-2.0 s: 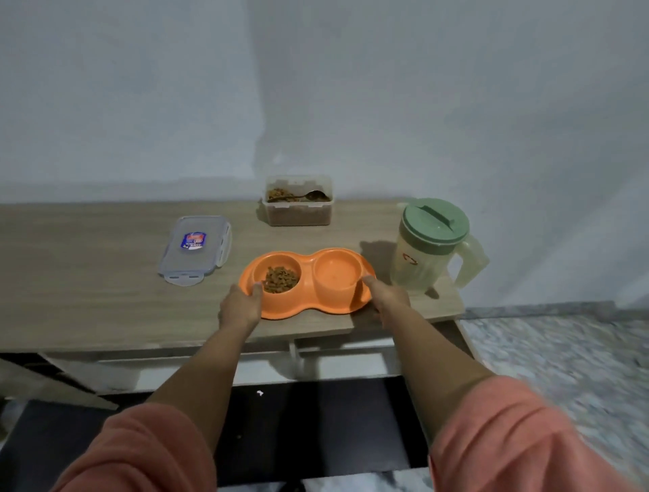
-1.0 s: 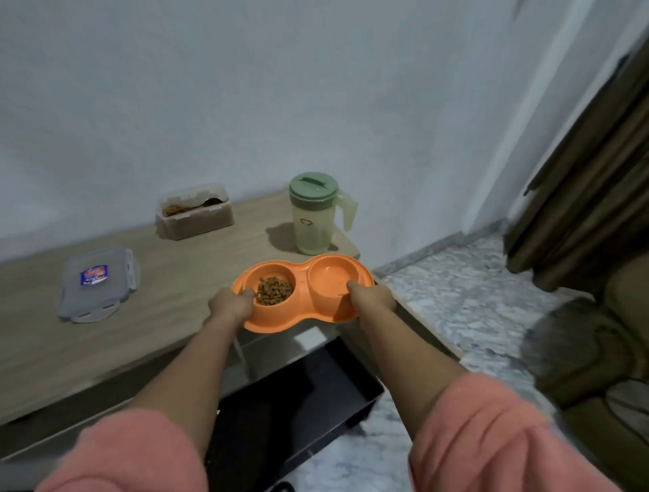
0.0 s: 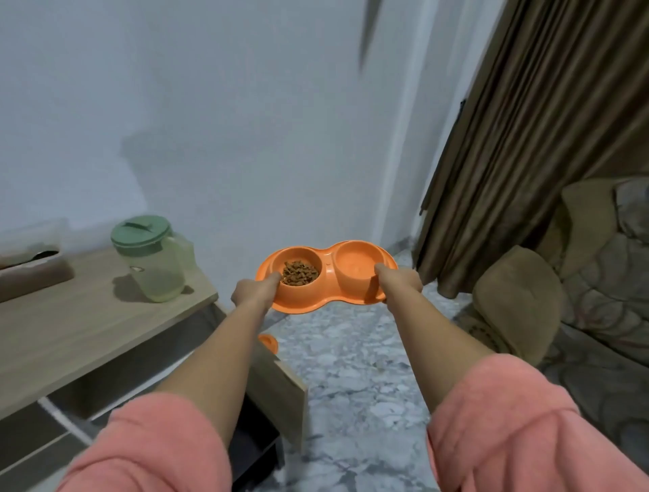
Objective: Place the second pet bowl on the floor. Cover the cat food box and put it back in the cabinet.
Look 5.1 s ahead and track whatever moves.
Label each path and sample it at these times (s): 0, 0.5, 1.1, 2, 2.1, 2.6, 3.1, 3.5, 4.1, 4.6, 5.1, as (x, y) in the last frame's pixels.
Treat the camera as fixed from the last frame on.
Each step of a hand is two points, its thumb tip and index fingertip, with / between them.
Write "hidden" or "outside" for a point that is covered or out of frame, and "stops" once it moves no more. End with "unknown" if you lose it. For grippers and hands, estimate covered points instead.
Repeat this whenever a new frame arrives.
orange double pet bowl: (328, 275) (348, 239) (326, 221) (301, 286) (302, 291) (300, 315) (299, 321) stops
left hand: (279, 271)/(265, 289) (314, 237)/(306, 248) (306, 224)/(294, 241) (289, 296)/(284, 308) (290, 300)/(284, 312) (293, 320)/(285, 333) (291, 332)/(289, 337) (287, 331)/(281, 341) (284, 329)/(281, 339) (283, 294)/(277, 306) (271, 200)/(258, 213)
right hand: (375, 264)/(389, 277) (382, 228)/(392, 240) (353, 211)/(358, 220) (317, 277)/(322, 281) (317, 281)/(322, 285) (313, 306)/(318, 310) (311, 312)/(316, 315) (309, 316)/(314, 320) (309, 314)/(314, 317) (313, 280)/(320, 282) (310, 197)/(314, 205)

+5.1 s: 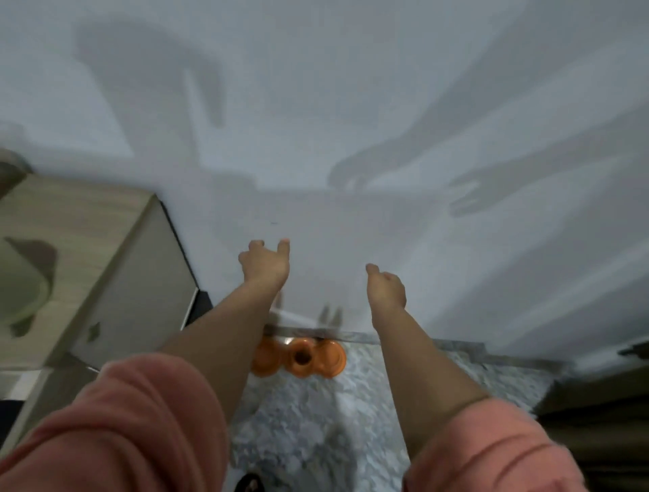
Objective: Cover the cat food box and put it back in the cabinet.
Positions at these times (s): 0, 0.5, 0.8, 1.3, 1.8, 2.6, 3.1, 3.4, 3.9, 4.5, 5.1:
left hand: (283, 237)/(259, 242) (106, 244)/(93, 256) outside unknown
right hand: (370, 264)/(378, 275) (318, 233)/(331, 248) (61, 292)/(95, 335) unknown

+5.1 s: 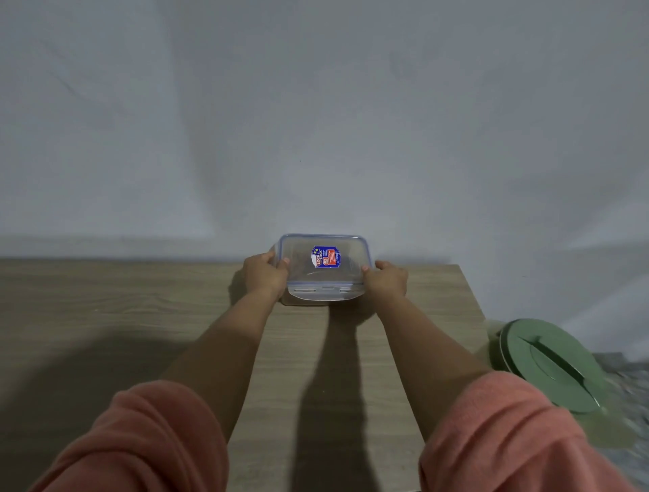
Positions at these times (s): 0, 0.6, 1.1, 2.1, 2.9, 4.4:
clear plastic lid with blue label: (324, 264) (325, 267) (324, 275) (322, 273) (345, 294) outside
clear plastic cat food box: (324, 284) (324, 289) (322, 296) (321, 294) (345, 319) outside
left hand: (284, 257)/(273, 252) (284, 262)/(276, 254) (314, 257)/(299, 239) (305, 259)/(276, 269) (303, 296)/(287, 293) outside
right hand: (366, 263)/(378, 262) (370, 266)/(375, 256) (322, 304)/(362, 261) (333, 306)/(362, 262) (366, 357)/(409, 277) outside

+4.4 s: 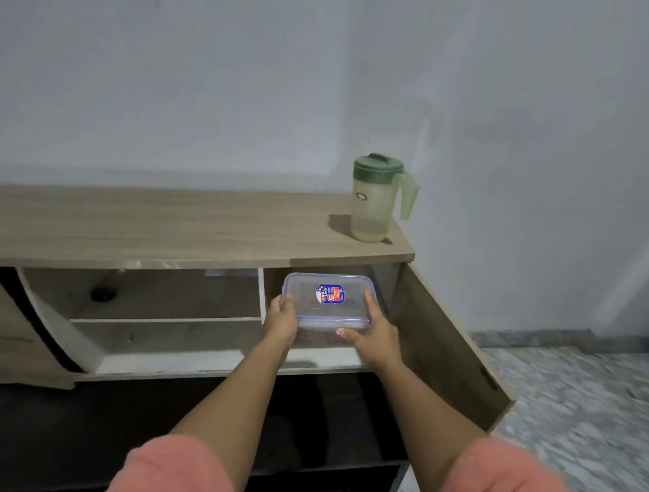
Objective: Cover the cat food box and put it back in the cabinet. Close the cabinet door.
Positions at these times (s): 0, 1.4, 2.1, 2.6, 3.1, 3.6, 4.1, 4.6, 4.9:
clear plastic lid with blue label: (329, 298) (323, 285) (323, 285) (323, 283) (323, 283) (323, 283) (323, 283) (323, 283) hidden
clear plastic cat food box: (328, 314) (321, 301) (321, 301) (323, 296) (323, 296) (323, 296) (323, 296) (323, 296) hidden
wooden cabinet door: (444, 350) (444, 350) (444, 350) (444, 350) (444, 350) (423, 345) (383, 348) (340, 323) (339, 314)
left hand: (287, 295)/(289, 294) (294, 286)/(296, 291) (289, 281)/(295, 295) (283, 299)/(279, 306) (296, 271)/(279, 264) (286, 275)/(279, 254) (262, 272)/(275, 257) (251, 275)/(278, 258) (247, 274)/(275, 259)
right hand: (338, 330)/(366, 291) (331, 305)/(345, 287) (332, 302)/(351, 282) (348, 302)/(372, 280) (405, 299)/(426, 280) (415, 320)/(444, 307) (391, 314)/(404, 308) (323, 290)/(331, 306) (315, 282)/(312, 294)

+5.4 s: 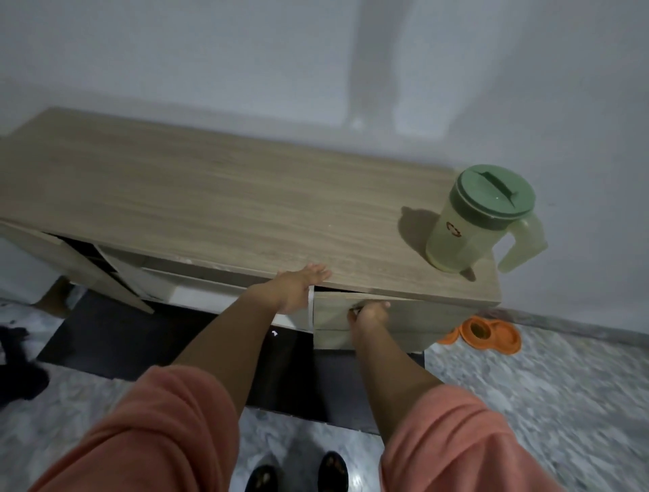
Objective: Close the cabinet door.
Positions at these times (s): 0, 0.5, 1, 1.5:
right hand: (382, 299)/(363, 312) (374, 293)/(364, 300) (378, 290)/(354, 299) (375, 286)/(354, 290)

